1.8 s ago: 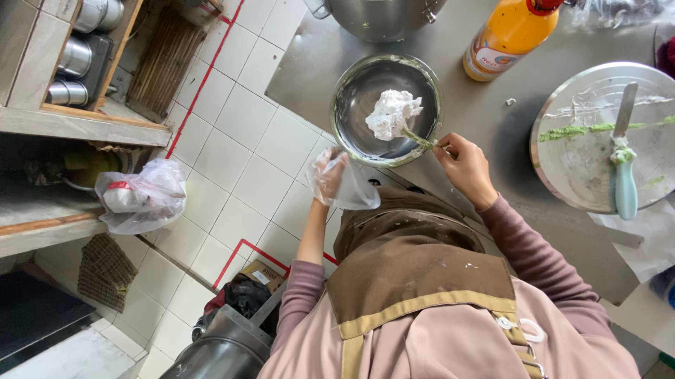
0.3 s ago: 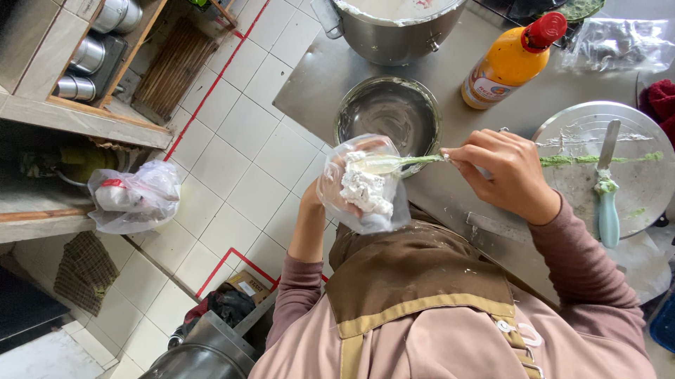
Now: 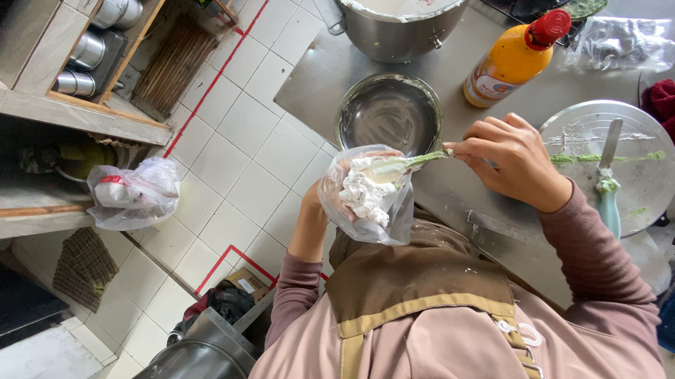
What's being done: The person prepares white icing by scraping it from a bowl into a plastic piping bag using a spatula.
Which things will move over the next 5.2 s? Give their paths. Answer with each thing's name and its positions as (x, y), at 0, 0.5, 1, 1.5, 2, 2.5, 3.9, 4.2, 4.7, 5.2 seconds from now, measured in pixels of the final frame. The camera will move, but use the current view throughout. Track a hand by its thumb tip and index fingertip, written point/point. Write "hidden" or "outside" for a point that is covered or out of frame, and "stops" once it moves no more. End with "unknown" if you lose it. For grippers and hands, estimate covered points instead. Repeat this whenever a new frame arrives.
clear plastic piping bag: (367, 196) (352, 198) (346, 203) (339, 207) (322, 206) (341, 189) (355, 167) stops
green-handled spatula: (413, 161) (443, 137) (427, 156) (387, 163) (410, 135) (443, 135) (433, 201) (424, 182) (424, 207) (423, 203)
small steel bowl: (389, 120) (389, 120) (389, 120) (389, 120) (389, 120) (389, 120) (434, 155) (439, 173) stops
left hand: (351, 223)/(391, 152) (340, 221)/(361, 164) (338, 220)/(357, 168) (314, 223)/(327, 176) (306, 223)/(316, 182) (342, 189)/(349, 163) (350, 158)/(358, 149) (354, 163)/(363, 156) (355, 164)/(364, 158) (350, 161)/(359, 158)
right hand: (462, 158)/(452, 148) (496, 137)/(490, 136) (470, 156)/(468, 148) (422, 164)/(422, 157) (450, 143)/(448, 137) (470, 135)/(472, 139) (472, 204)/(469, 200) (447, 192)/(447, 189) (460, 216)/(459, 210) (453, 213)/(453, 208)

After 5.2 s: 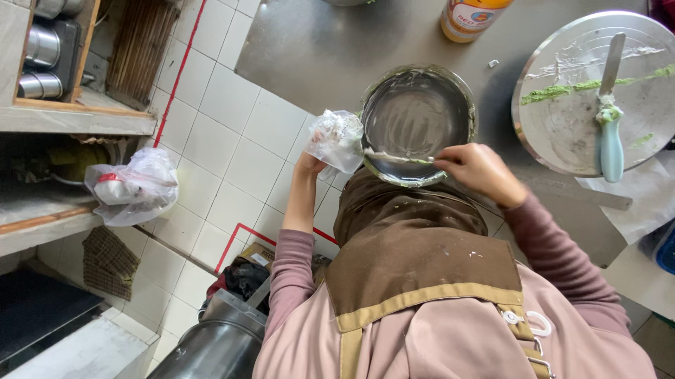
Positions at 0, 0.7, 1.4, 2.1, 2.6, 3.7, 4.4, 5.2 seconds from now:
clear plastic piping bag: (335, 140) (335, 147) (334, 149) (339, 157) (325, 161) (331, 152) stops
green-handled spatula: (406, 160) (400, 118) (387, 136) (383, 87) (367, 131) (443, 79) (410, 98) (422, 114)
small steel bowl: (418, 125) (413, 109) (405, 98) (392, 84) (383, 81) stops
left hand: (328, 130)/(337, 125) (326, 138)/(337, 129) (316, 133)/(335, 128) (327, 149)/(341, 140) (318, 155)/(327, 138) (329, 153)/(335, 133) (330, 146)/(336, 135) (325, 147)/(332, 135)
right hand: (437, 165)/(438, 160) (422, 135)/(425, 133) (416, 145)/(416, 142) (406, 109)/(409, 100) (411, 133)/(409, 131) (473, 75)/(466, 79) (437, 85)/(430, 85) (446, 101)/(444, 97)

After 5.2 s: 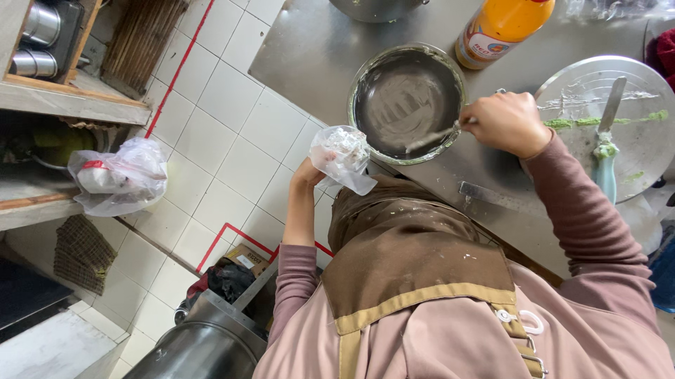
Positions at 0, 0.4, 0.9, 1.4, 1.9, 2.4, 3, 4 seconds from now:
clear plastic piping bag: (342, 157) (343, 162) (354, 171) (344, 184) (336, 155) (333, 156) (327, 157) (321, 163)
green-handled spatula: (438, 136) (400, 116) (417, 117) (409, 131) (372, 113) (364, 107) (365, 102) (408, 105)
small steel bowl: (407, 103) (407, 103) (407, 103) (394, 100) (390, 96) (380, 93) (370, 91) (363, 109)
left hand: (336, 155)/(343, 144) (338, 159)/(345, 147) (349, 168)/(352, 149) (339, 173)/(343, 154) (325, 145)/(332, 138) (321, 140)/(333, 137) (319, 143)/(330, 138) (313, 155)/(313, 141)
right hand: (464, 126)/(461, 122) (426, 122)/(424, 119) (439, 122)/(436, 117) (436, 134)/(438, 135) (391, 123)/(393, 120) (382, 115)/(382, 112) (389, 110)/(389, 110) (442, 104)/(445, 103)

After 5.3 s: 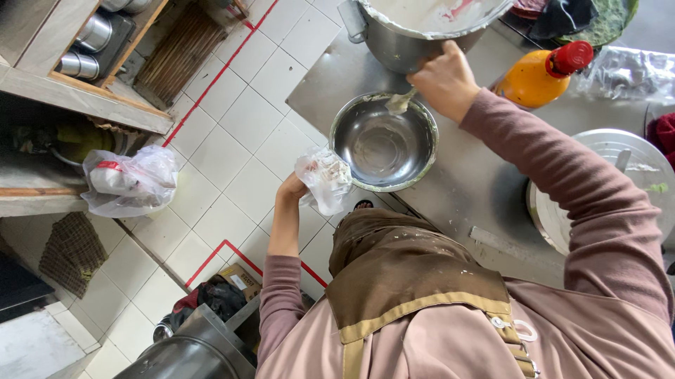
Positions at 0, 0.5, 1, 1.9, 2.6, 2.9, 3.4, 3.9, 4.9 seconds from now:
clear plastic piping bag: (325, 178) (324, 177) (318, 188) (326, 199) (351, 189) (383, 183) (414, 184) (478, 209) (526, 222)
green-handled spatula: (407, 97) (363, 95) (373, 138) (403, 151) (424, 142) stops
left hand: (320, 161)/(330, 156) (321, 160)/(331, 157) (323, 183)/(332, 159) (323, 185)/(334, 166) (364, 221)/(343, 159) (389, 221)/(368, 159) (398, 201)/(387, 168) (445, 198)/(444, 184) (525, 263)/(499, 191)
right hand: (427, 83)/(420, 84) (380, 77)/(380, 77) (410, 141)/(406, 133) (442, 157)/(447, 154) (410, 163)/(412, 164) (429, 163)/(417, 170) (542, 173)/(523, 139) (531, 209)/(498, 170) (533, 196)/(517, 221)

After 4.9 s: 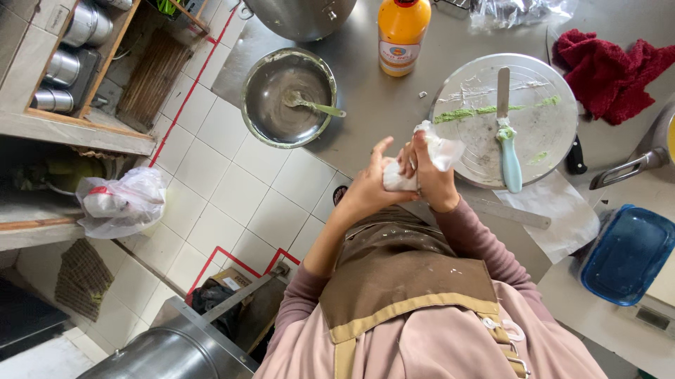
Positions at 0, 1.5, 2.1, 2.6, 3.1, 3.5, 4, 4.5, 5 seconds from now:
clear plastic piping bag: (418, 163) (430, 171) (465, 157) outside (631, 255) hidden hidden hidden hidden
pink-handled spatula: outside outside outside outside outside outside outside outside (334, 6)
left hand: (418, 201)/(389, 139) (420, 167)/(435, 172) (456, 167)/(459, 161) (375, 131)/(387, 128) (232, 120)/(239, 113) (287, 60)/(263, 38) (286, 42)/(243, 0) (268, 34)/outside (270, 33)/outside
right hand: (417, 137)/(411, 164) (420, 111)/(427, 130) (454, 197)/(461, 152) (664, 249)/outside (594, 95)/(629, 76) outside outside outside outside

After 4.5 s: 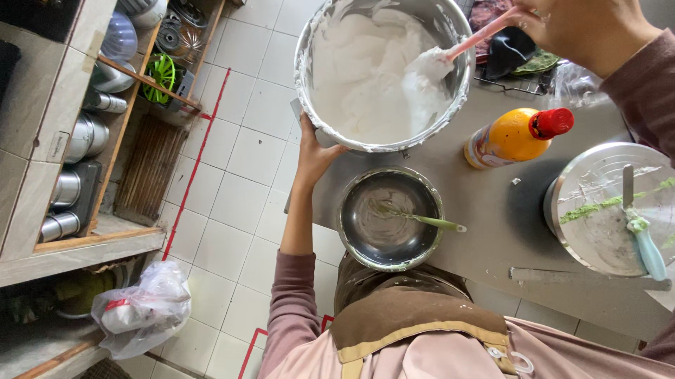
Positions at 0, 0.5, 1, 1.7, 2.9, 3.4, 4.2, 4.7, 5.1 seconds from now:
small steel bowl: (391, 218) (391, 218) (391, 218) (409, 221) (421, 204) stops
pink-handled spatula: (464, 45) (416, 107) (395, 96) (565, 162) (457, 73) (424, 108) (536, 183) (546, 157) (434, 69)
left hand: (355, 149)/(309, 100) (356, 147)/(316, 102) (352, 150)/(314, 103) (343, 228)/(359, 224) (369, 147)/(320, 102) (370, 147)/(323, 105) (381, 149)/(327, 109) (380, 150)/(328, 112) (374, 154)/(323, 114)
right hand: (513, 19)/(523, 9) (435, 86)/(451, 79) (433, 81)/(452, 71) (602, 209)/(612, 207) (473, 62)/(504, 50) (457, 93)/(476, 77) (577, 211)/(585, 206) (595, 190)/(599, 186) (467, 59)/(475, 60)

